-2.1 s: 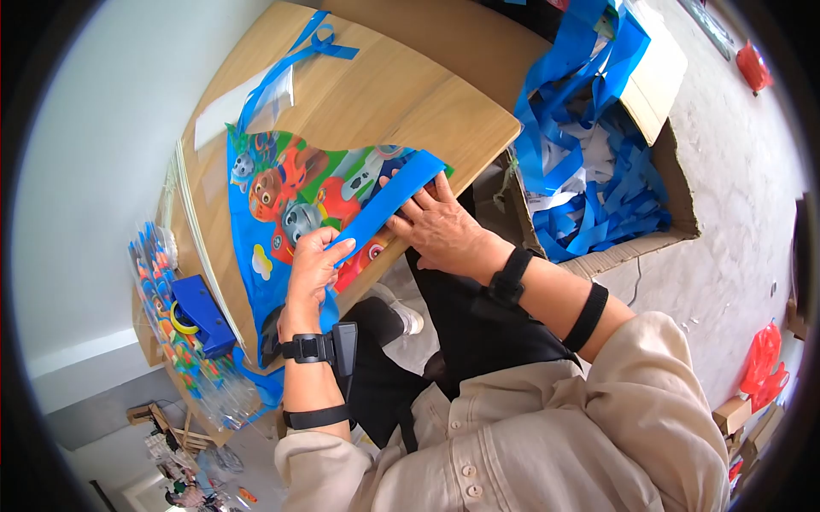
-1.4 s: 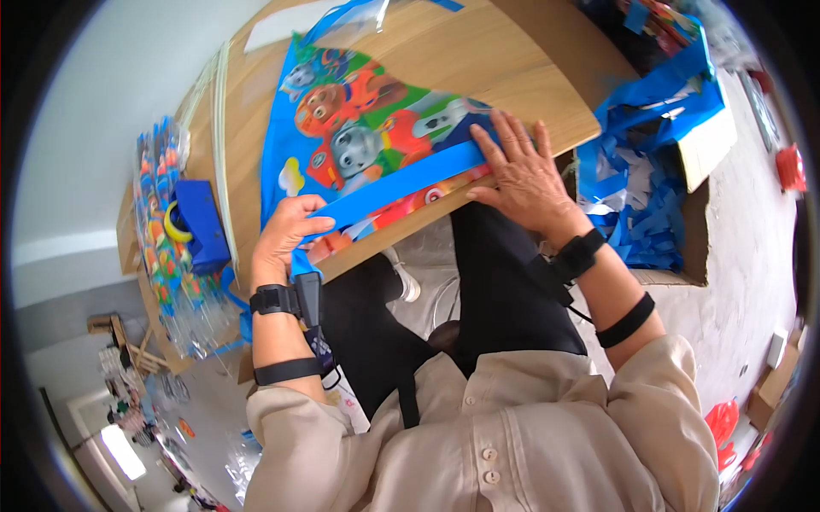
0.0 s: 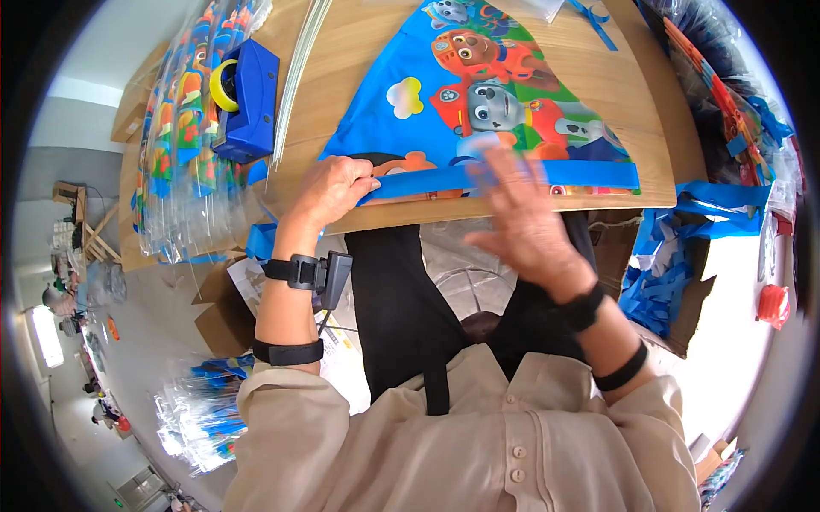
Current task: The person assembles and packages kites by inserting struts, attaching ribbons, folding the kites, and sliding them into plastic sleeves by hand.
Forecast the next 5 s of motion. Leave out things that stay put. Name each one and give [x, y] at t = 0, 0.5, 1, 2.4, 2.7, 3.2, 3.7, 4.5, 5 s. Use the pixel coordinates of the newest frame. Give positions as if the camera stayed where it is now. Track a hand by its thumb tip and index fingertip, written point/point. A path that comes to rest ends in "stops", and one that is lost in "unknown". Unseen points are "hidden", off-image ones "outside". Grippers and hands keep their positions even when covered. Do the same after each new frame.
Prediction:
cartoon kite with blue ribbon tails: [480, 122] [479, 121] [494, 120] [488, 117] [498, 118] [495, 119] [521, 123] [499, 120] [501, 121]
left hand: [377, 179]/[362, 181] [331, 195]/[309, 200] [683, 222]/[678, 208] [403, 177]/[395, 170] [403, 177]/[396, 171] [387, 178]/[387, 169] [628, 181]/[633, 151] [429, 160]/[427, 158] [432, 164]/[429, 162]
right hand: [471, 235]/[478, 161] [407, 251]/[418, 173] [406, 248]/[412, 176] [468, 167]/[496, 132] [600, 134]/[591, 117] [597, 157]/[609, 133] [597, 158]/[612, 134] [602, 164]/[608, 134] [564, 202]/[580, 145]

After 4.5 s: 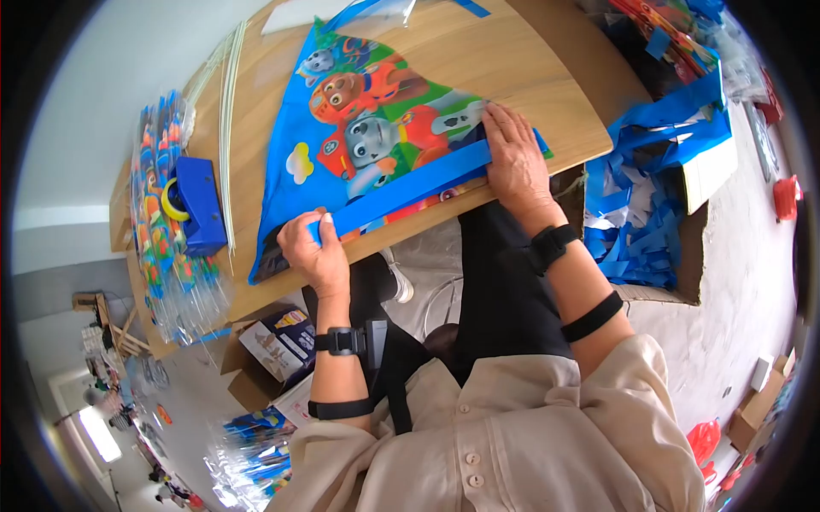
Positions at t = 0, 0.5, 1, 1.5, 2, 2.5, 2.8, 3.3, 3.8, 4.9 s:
cartoon kite with blue ribbon tails: [369, 154] [373, 153] [374, 152] [371, 150] [374, 145] [374, 147] [374, 146] [373, 143] [366, 135] [366, 135]
left hand: [325, 214]/[320, 215] [332, 215]/[326, 215] [329, 224]/[325, 214] [324, 235]/[320, 222] [306, 210]/[312, 200] [312, 192]/[304, 173] [326, 189]/[304, 161] [321, 190]/[298, 164] [314, 195]/[290, 168] [259, 224]/[262, 215]
right hand: [495, 143]/[488, 110] [451, 205]/[438, 143] [484, 183]/[472, 143] [491, 155]/[480, 145] [461, 120]/[476, 120] [462, 123]/[479, 118] [456, 155]/[441, 111] [480, 161]/[478, 101] [367, 247]/[341, 202] [367, 244]/[342, 200]

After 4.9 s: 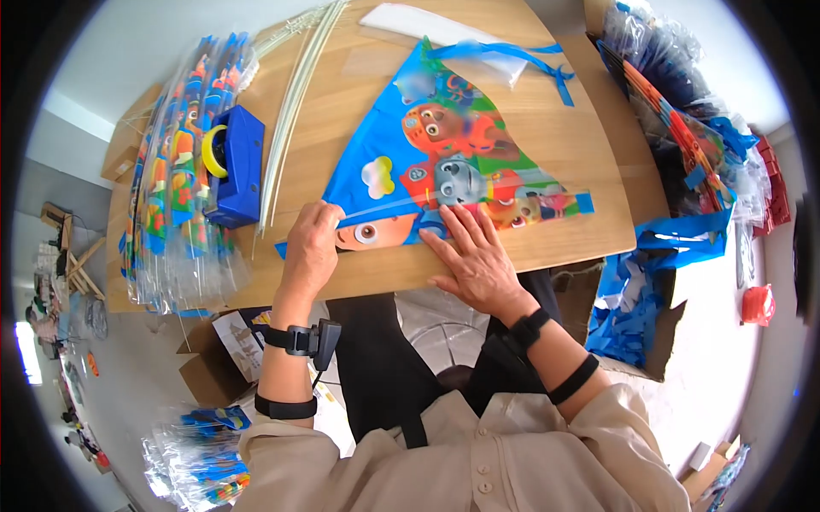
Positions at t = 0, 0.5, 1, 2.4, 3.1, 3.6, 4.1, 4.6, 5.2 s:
thin white kite strut: [391, 206] [452, 200] [447, 191] [458, 220] [418, 228] stops
left hand: [326, 218]/[336, 211] [408, 210]/[412, 204] [415, 191]/[417, 184] [382, 227]/[384, 227] [377, 230]/[378, 231] [205, 190]/[204, 182] [211, 193]/[208, 184] [201, 202]/[193, 198] [222, 219]/[212, 220]
right hand: [433, 276]/[425, 227] [431, 275]/[425, 227] [430, 275]/[423, 227] [451, 267]/[460, 215] [446, 260]/[446, 218] stops

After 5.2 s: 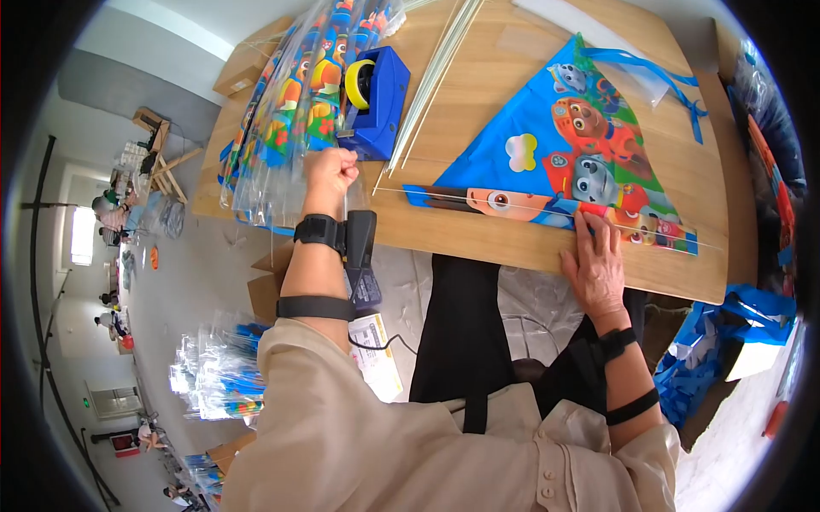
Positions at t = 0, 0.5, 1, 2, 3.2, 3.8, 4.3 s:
cartoon kite with blue ribbon tails: [573, 164] [573, 164] [573, 164] [572, 165] [586, 185] [582, 185] [613, 192]
thin white kite strut: [548, 211] [566, 214] [568, 217] [573, 214] [594, 223] stops
left hand: [351, 147]/[341, 146] [555, 193]/[545, 180] [552, 199]/[549, 194] [477, 163]/[464, 151] [471, 176]/[474, 176] [440, 179]/[447, 176] [672, 194]/[672, 151]
right hand: [569, 250]/[580, 209] [569, 252]/[584, 211] [565, 252]/[578, 209] [580, 236]/[585, 226] [616, 224]/[627, 199] [633, 221]/[645, 190] [635, 223]/[647, 193]

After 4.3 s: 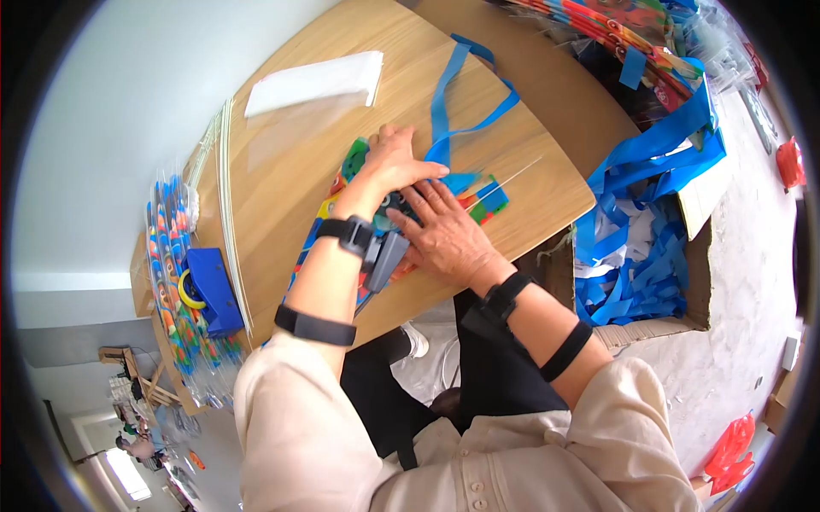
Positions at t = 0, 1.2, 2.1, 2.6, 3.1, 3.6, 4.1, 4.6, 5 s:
cartoon kite with blue ribbon tails: [400, 211] [379, 224] [387, 228] [386, 225] [381, 225] [370, 227] [365, 236] [363, 240] [354, 240]
left hand: [437, 167]/[413, 125] [366, 183]/[349, 166] [381, 211]/[373, 217] [372, 212]/[362, 220] [355, 226]/[346, 235] [307, 254]/[304, 259] [302, 277]/[298, 269] [298, 281]/[290, 288] [300, 279]/[293, 284]
right hand: [400, 247]/[395, 206] [401, 245]/[402, 213] [407, 246]/[401, 207] [406, 238]/[418, 191] [408, 239]/[424, 180] [400, 230]/[417, 175] [400, 229]/[415, 176] [405, 228]/[416, 176] [327, 311]/[309, 274]

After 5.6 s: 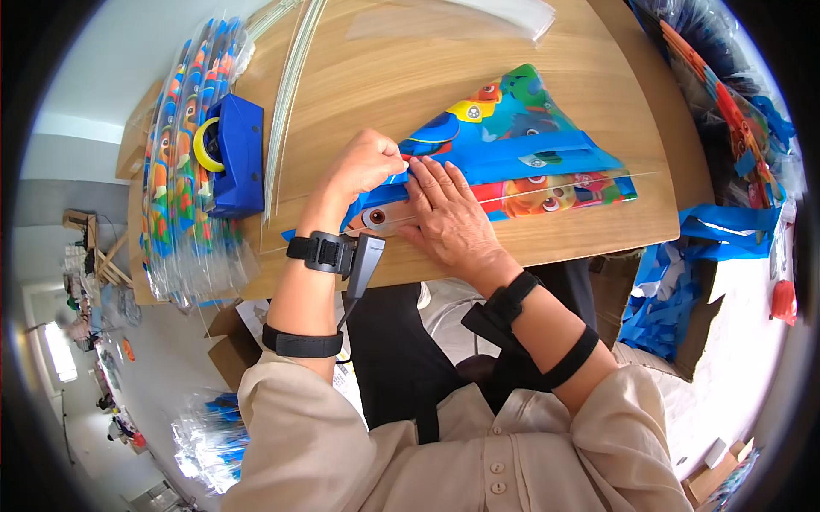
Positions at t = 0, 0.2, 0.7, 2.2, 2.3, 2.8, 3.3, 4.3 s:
cartoon kite with blue ribbon tails: [493, 160] [493, 159] [492, 155] [475, 143] [475, 143] [477, 132] [464, 143] [457, 2]
thin white kite strut: [489, 200] [489, 200] [489, 200] [642, 160] [642, 160] [639, 146] [635, 132] hidden
left hand: [403, 160]/[391, 171] [415, 147]/[391, 171] [418, 114]/[398, 153] [406, 165]/[398, 157] [405, 174]/[401, 158] [374, 164]/[371, 151] [378, 155]/[364, 153] [225, 155]/[233, 146]
right hand: [402, 224]/[414, 172] [407, 227]/[415, 176] [392, 221]/[423, 163] [526, 136]/[542, 134] [529, 139]/[544, 133] [561, 144]/[572, 129] [540, 111]/[506, 86] [563, 113]/[559, 109]

